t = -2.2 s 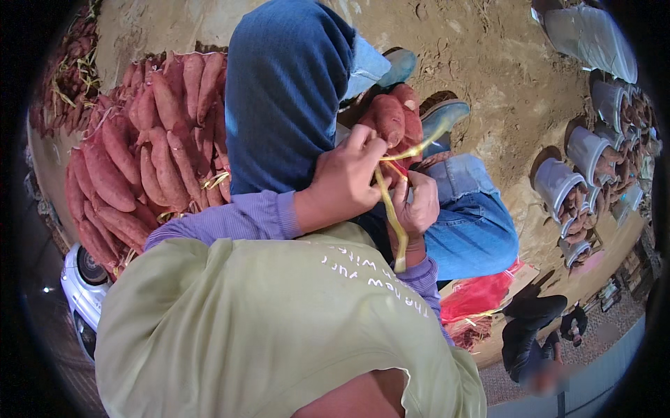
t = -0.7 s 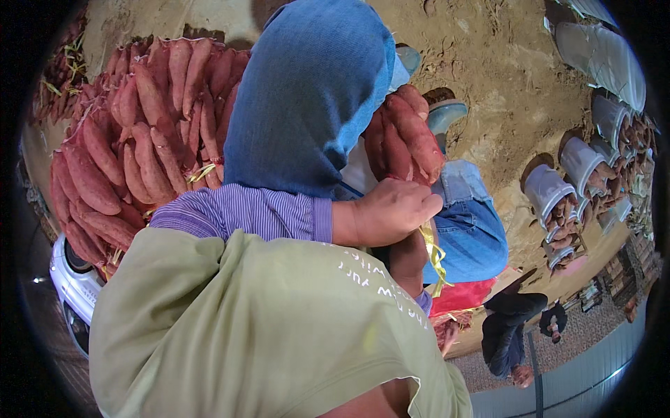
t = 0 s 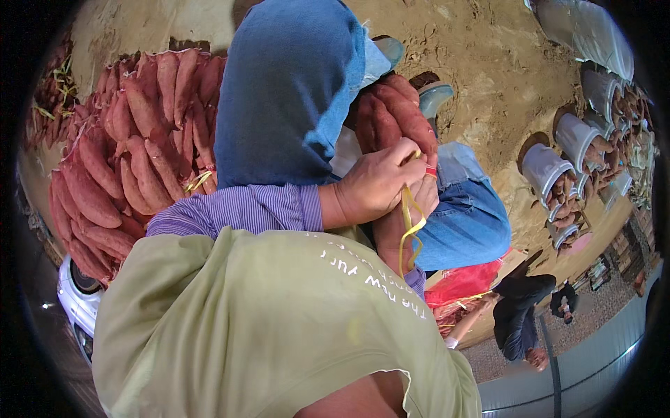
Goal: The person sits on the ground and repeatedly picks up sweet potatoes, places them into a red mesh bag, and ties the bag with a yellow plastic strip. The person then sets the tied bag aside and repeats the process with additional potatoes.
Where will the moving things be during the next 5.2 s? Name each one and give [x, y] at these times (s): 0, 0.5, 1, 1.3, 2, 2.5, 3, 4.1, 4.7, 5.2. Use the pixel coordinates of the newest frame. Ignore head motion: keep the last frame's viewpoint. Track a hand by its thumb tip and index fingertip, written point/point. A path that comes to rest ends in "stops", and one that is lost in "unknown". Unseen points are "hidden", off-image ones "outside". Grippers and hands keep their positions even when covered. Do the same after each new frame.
red mesh bag of sweet potatoes with yellow drawstring: [395, 123] [402, 120] [397, 120] [394, 115] [406, 127] [406, 148] [399, 125] [392, 114] [393, 115] [393, 108]
long sweet potato: hidden hidden hidden [415, 163] [433, 220] [406, 238] [397, 210] [407, 151] [408, 138] [410, 129]
left hand: [415, 181]/[418, 172] [414, 174]/[414, 162] [401, 166]/[411, 155] [403, 159]/[407, 148] [391, 147]/[391, 132] [395, 144]/[399, 132] [399, 147]/[404, 137] [403, 164]/[410, 148] [414, 166]/[420, 148] [426, 155]/[428, 137]
right hand: [397, 173]/[420, 158] [414, 163]/[441, 143] [406, 154]/[428, 139] [411, 144]/[427, 143] [456, 260]/[477, 247] [450, 184]/[419, 187] [406, 204]/[397, 176] [397, 188]/[422, 165] [405, 178]/[425, 150] [409, 177]/[421, 159]

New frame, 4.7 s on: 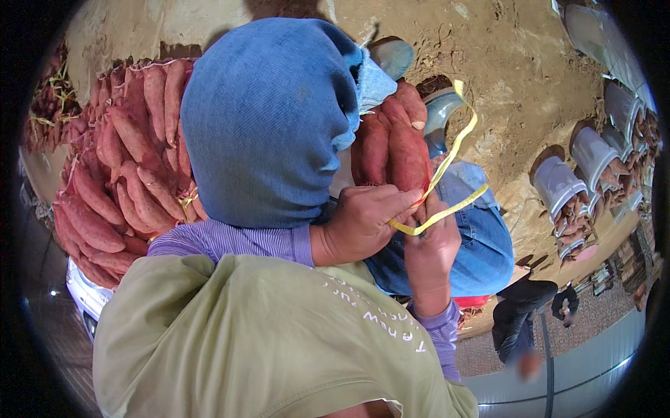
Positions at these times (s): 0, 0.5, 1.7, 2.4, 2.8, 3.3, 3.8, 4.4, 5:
red mesh bag of sweet potatoes with yellow drawstring: [394, 146] [395, 137] [396, 136] [389, 138] [400, 143] [390, 153] [416, 212] [402, 265] [409, 205]
long sweet potato: [409, 170] [413, 158] [406, 143] [396, 140] hidden hidden hidden hidden hidden
left hand: [412, 210]/[420, 191] [425, 203]/[430, 182] [430, 187]/[436, 170] [418, 186]/[421, 174] [388, 166]/[391, 155] [342, 144]/[358, 148] [469, 195]/[460, 189] [576, 311]/[554, 256] [418, 186]/[425, 173]
right hand: [403, 214]/[427, 186] [407, 212]/[422, 194] [404, 169]/[419, 131] [399, 174]/[419, 142] [383, 192]/[398, 167] [377, 170]/[404, 153] [435, 195]/[420, 187] [458, 219]/[423, 217] [488, 210]/[456, 224]

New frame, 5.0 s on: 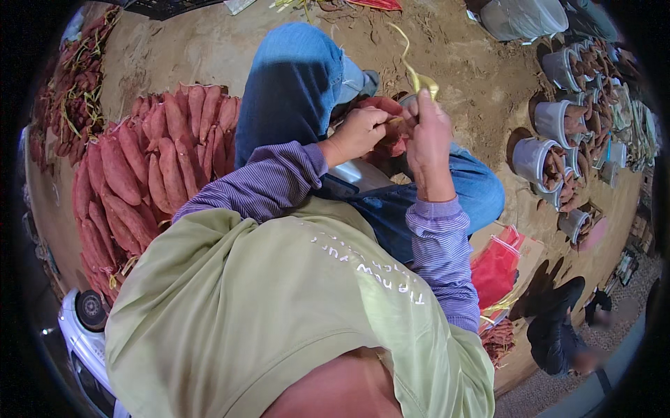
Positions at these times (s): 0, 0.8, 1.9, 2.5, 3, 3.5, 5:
left hand: [391, 124]/[394, 119] [394, 114]/[396, 128] [382, 121]/[377, 120] [372, 93]/[373, 100] [364, 93]/[365, 100] [391, 100]/[389, 119] [382, 108]/[378, 102]
right hand: [428, 91]/[414, 108] [391, 73]/[391, 75] [402, 100]/[400, 108] [428, 80]/[429, 95] [431, 93]/[441, 104] [417, 59]/[407, 61] [389, 107]/[390, 106]

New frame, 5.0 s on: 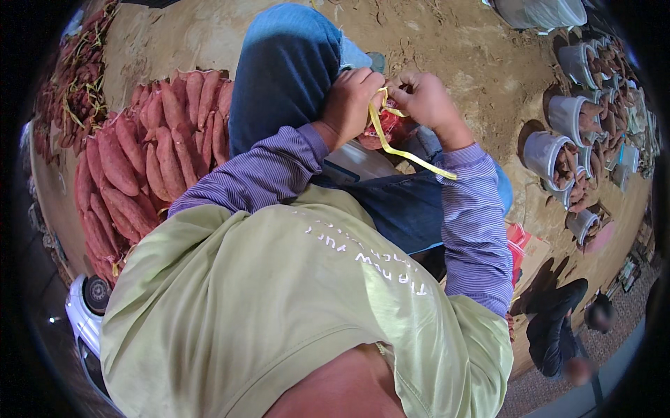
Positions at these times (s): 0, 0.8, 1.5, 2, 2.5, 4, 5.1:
red mesh bag of sweet potatoes with yellow drawstring: [387, 123] [383, 114] [384, 118] [386, 116] [386, 119] [373, 119] [448, 72]
left hand: [382, 94]/[378, 87] [372, 112]/[365, 113] [390, 100]/[385, 92] [377, 83]/[385, 105] [378, 102]/[379, 96] [376, 91]/[389, 106] [429, 38]/[450, 59]
right hand: [390, 92]/[391, 91] [422, 84]/[426, 81] [415, 77]/[416, 69] [412, 96]/[408, 89] [401, 98]/[396, 89] [395, 108]/[379, 106] [508, 102]/[504, 74]

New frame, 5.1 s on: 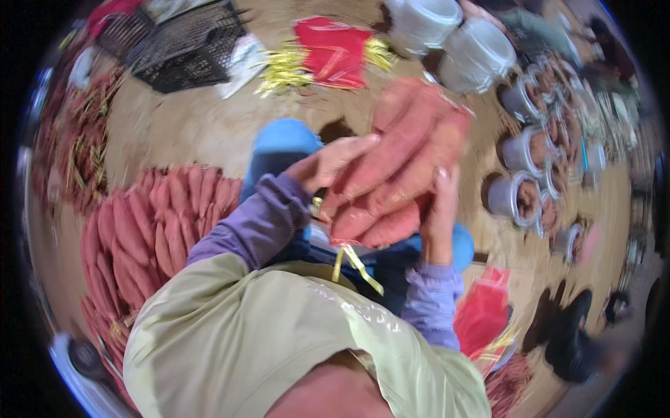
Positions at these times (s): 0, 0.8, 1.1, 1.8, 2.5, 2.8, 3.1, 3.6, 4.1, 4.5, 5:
red mesh bag of sweet potatoes with yellow drawstring: [398, 162] [354, 113] [304, 151] [279, 176] [268, 144] [274, 153] [276, 154] [298, 129] [208, 127] [157, 239] [163, 225]
left hand: [381, 140]/[399, 151] [289, 115]/[279, 64] [246, 137]/[249, 126] [247, 173]/[230, 159] [261, 139]/[243, 121] [259, 139]/[242, 128] [254, 138]/[240, 131] [271, 123]/[248, 126] [122, 184]/[106, 155] [94, 269]/[81, 265] [104, 257]/[85, 265]
right hand: [443, 172]/[441, 151] [360, 94]/[350, 96] [274, 105]/[267, 118] [259, 158]/[263, 169] [236, 126]/[239, 129] [228, 63]/[225, 69] [311, 72]/[304, 82] [323, 102]/[333, 124] [160, 125]/[161, 144] [106, 252]/[113, 255] [159, 154]/[160, 162]

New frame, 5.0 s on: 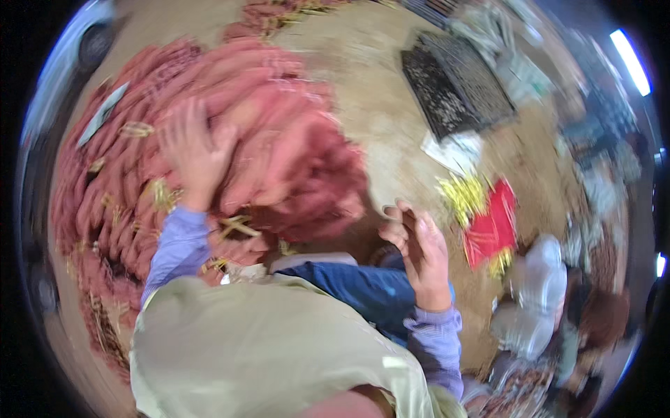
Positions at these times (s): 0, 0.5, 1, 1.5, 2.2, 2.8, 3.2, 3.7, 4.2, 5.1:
empty red mesh bag: [490, 227] [490, 227] [480, 229] [499, 245] [476, 287] [482, 287] [479, 288] [475, 294] [473, 290] [470, 305]
white bucket of sweet potatoes: [442, 403] [442, 403] [442, 403] [442, 403] [435, 402] [446, 356] [465, 351] stops
left hand: [225, 126]/[199, 100] [456, 219]/[461, 206] [466, 230]/[468, 212] [509, 217]/[509, 211] [470, 275]/[469, 276] [471, 298]/[472, 295] [473, 306]/[471, 306] [473, 300]/[470, 300] [484, 278]/[484, 274] [473, 299]/[478, 298]
right hand: [423, 219]/[402, 203] [476, 367]/[473, 360] [415, 342]/[411, 338] [427, 385]/[422, 379] [425, 410]/[426, 407] [433, 372]/[429, 366] [463, 317]/[469, 317] [471, 314]/[470, 306] [467, 305]/[467, 308] [471, 322]/[473, 317]

